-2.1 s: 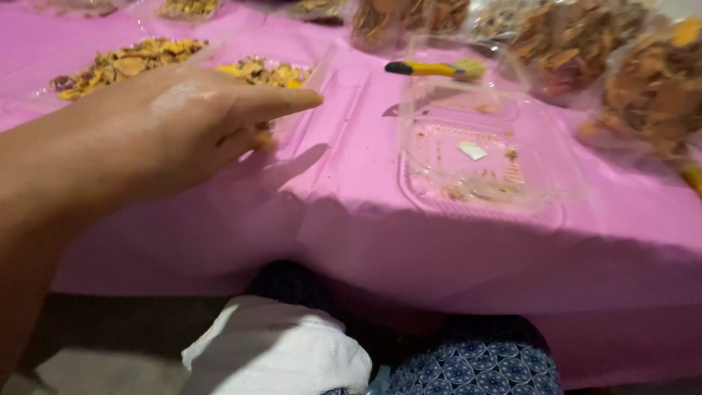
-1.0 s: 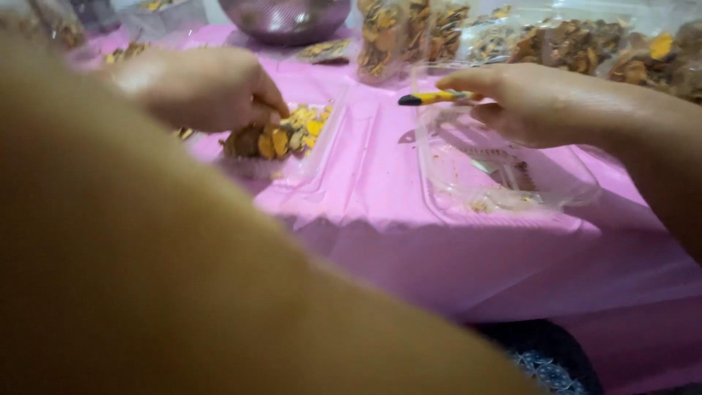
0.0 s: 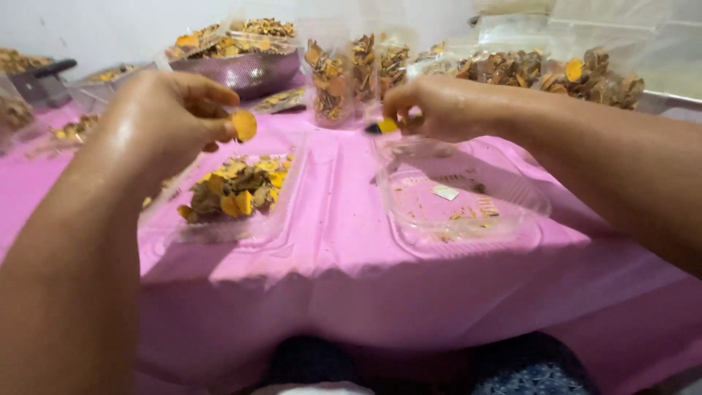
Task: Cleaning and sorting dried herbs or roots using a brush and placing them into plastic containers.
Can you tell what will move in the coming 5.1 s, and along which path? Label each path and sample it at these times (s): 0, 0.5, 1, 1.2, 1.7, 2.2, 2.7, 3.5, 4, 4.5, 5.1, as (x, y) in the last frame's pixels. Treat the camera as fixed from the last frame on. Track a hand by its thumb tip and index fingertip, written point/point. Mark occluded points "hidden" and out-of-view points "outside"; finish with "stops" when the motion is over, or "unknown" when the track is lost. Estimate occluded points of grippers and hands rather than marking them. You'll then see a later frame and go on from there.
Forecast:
yellow-handled paintbrush: (388, 125) outside outside outside outside outside outside (459, 72) outside (551, 5) (625, 66)
round dried turmeric slice: (244, 126) (281, 94) (324, 111) (341, 113) (392, 119) (418, 121) (443, 118) (423, 128) (416, 115) (417, 115) (420, 216)
left hand: (235, 130)/(237, 104) (280, 101)/(266, 79) (317, 116)/(320, 107) (339, 120)/(346, 113) (377, 126)/(387, 115) (396, 128)/(403, 113) (416, 117)/(422, 112) (417, 130)/(422, 115) (403, 111)/(410, 111) (402, 108)/(408, 101) (402, 152)/(432, 143)
right hand: (405, 133)/(395, 135) outside outside outside outside outside (547, 34)/(534, 21) (450, 130)/(431, 133) outside outside (633, 33)/(622, 39)

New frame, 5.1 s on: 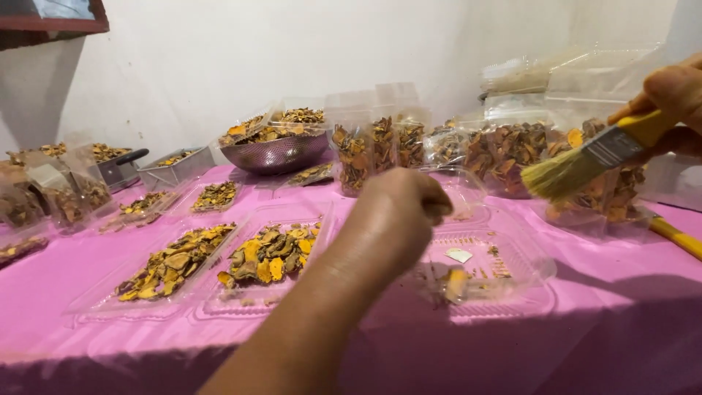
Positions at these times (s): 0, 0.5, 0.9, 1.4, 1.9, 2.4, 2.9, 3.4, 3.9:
yellow-handled paintbrush: (631, 136) (608, 136) (581, 137) (529, 138) (570, 110) (549, 129) (538, 91) (615, 111) (645, 121)
large dried turmeric slice: hidden hidden (263, 219) (396, 184) (403, 148) (446, 127) (438, 163) (447, 169) (453, 250)
left hand: (426, 222)/(454, 212) (243, 248)/(261, 244) (258, 214)/(264, 203) (382, 178)/(377, 157) (386, 152)/(374, 119) (416, 124)/(431, 117) (419, 169)/(422, 152) (434, 173)/(433, 161) (395, 199)/(406, 196)

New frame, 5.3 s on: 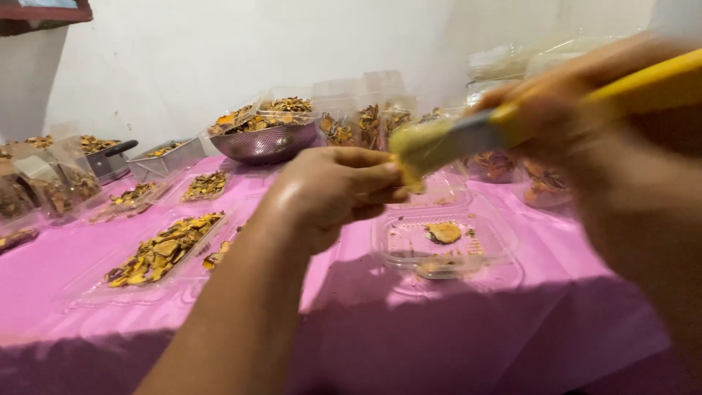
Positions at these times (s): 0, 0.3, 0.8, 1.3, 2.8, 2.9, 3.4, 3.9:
yellow-handled paintbrush: (532, 118) (560, 75) (568, 105) (605, 56) hidden (597, 145) (575, 117) (533, 120)
small dried turmeric slice: (410, 176) (416, 164) (415, 140) (446, 144) (480, 266) stops
small brownish dried turmeric slice: hidden hidden hidden hidden (266, 196) (257, 195) (316, 173) hidden
left hand: (399, 172)/(399, 165) (412, 163)/(412, 155) (409, 144)/(407, 132) (436, 151)/(439, 136) (265, 200)/(269, 197) (255, 201)/(260, 197) (316, 180)/(321, 179) (413, 173)/(412, 162)
right hand: (519, 92)/(547, 89) (584, 25)/(595, 28) (524, 110)/(522, 121) (663, 19)/(613, 29) unknown

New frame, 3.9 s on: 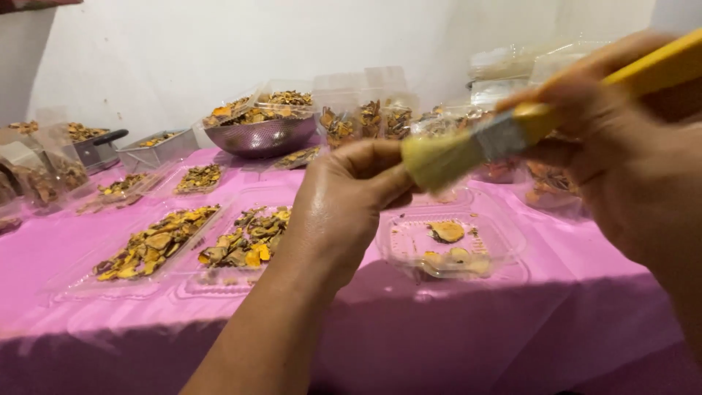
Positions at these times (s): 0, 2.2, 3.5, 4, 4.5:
yellow-handled paintbrush: (543, 118) (619, 150) (603, 81) (634, 134) (613, 141)
oval dried turmeric slice: hidden (276, 203) (449, 157) (440, 242) (440, 242)
left hand: (420, 168)/(419, 158) (278, 206)/(275, 204) (438, 167)/(442, 148) (388, 198)/(424, 197) (274, 232)/(290, 226)
right hand: (547, 84)/(548, 90) (623, 115)/(624, 108) (623, 48)/(611, 69) (643, 86)/(663, 86) (632, 91)/(638, 104)

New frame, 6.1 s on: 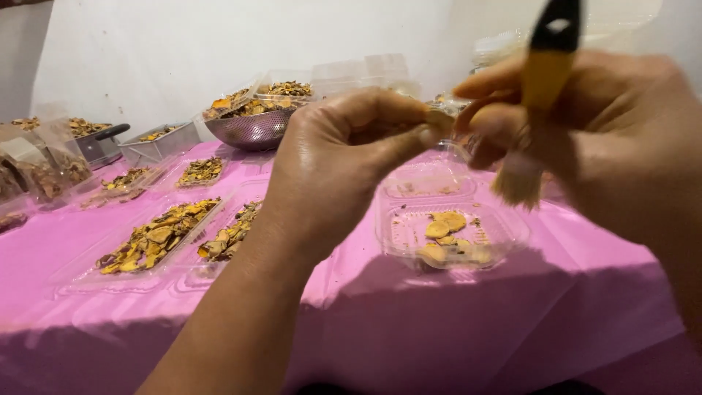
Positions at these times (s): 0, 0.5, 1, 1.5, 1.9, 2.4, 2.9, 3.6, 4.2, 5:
yellow-handled paintbrush: (541, 104) (531, 164) (560, 108) (599, 115) (626, 120) (611, 133) (613, 139) (542, 85) (587, 79) (637, 123)
bright orange dried turmeric slice: (441, 118) (454, 139) (453, 160) (452, 177) (458, 228) (458, 228) (458, 228) (458, 228) (458, 228) hidden
curled dried turmeric slice: hidden hidden hidden hidden hidden hidden (284, 193) (383, 174) (421, 141) (458, 230)
left hand: (438, 140)/(436, 121) (446, 148)/(445, 161) (422, 177)/(427, 182) (439, 187)/(438, 196) (422, 184)/(438, 186) (296, 223)/(273, 206) (288, 193)/(273, 200) (380, 182)/(378, 173) (418, 148)/(421, 138) (343, 184)/(358, 185)
right hand: (473, 122)/(464, 96) (488, 146)/(467, 125) (577, 105)/(575, 78) unknown

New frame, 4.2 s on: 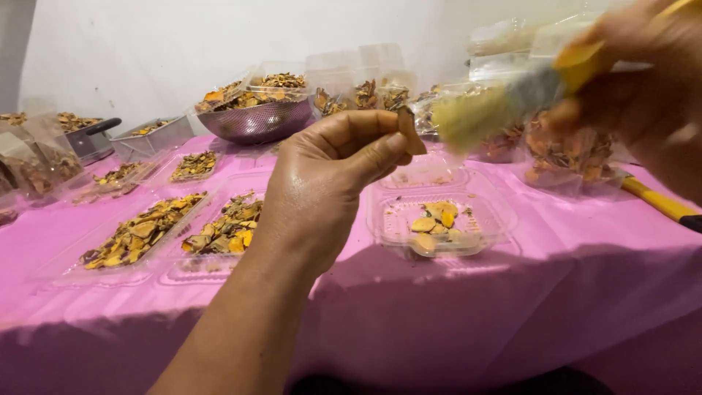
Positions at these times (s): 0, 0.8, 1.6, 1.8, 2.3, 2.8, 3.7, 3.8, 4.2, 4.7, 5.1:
yellow-handled paintbrush: (576, 68) (626, 112) (596, 125) (589, 128) (587, 130) (488, 139) (566, 96) (558, 120) (596, 113) (576, 123) (577, 127)
curled dried turmeric slice: (410, 132) (450, 221) stops
thin dried turmeric slice: hidden hidden hidden hidden (246, 202) (294, 190) (427, 159) (434, 165) (409, 231) stops
left hand: (408, 138)/(410, 128) (335, 176)/(350, 178) (248, 234)/(261, 229) (235, 223)/(247, 221) (247, 212)/(243, 193) (350, 182)/(353, 174) (419, 167)/(415, 156) (424, 173)/(418, 162) (397, 219)/(421, 211) (233, 221)/(252, 219) (248, 213)/(265, 215)
right hand: (608, 49)/(597, 46) (663, 61)/(641, 85) (624, 81)/(609, 99) (622, 82)/(602, 100) (618, 86)/(599, 100) (498, 129)/(488, 111) (607, 49)/(586, 68) (571, 87)/(576, 93) (623, 76)/(617, 84) (602, 87)/(587, 94) (604, 90)/(590, 97)

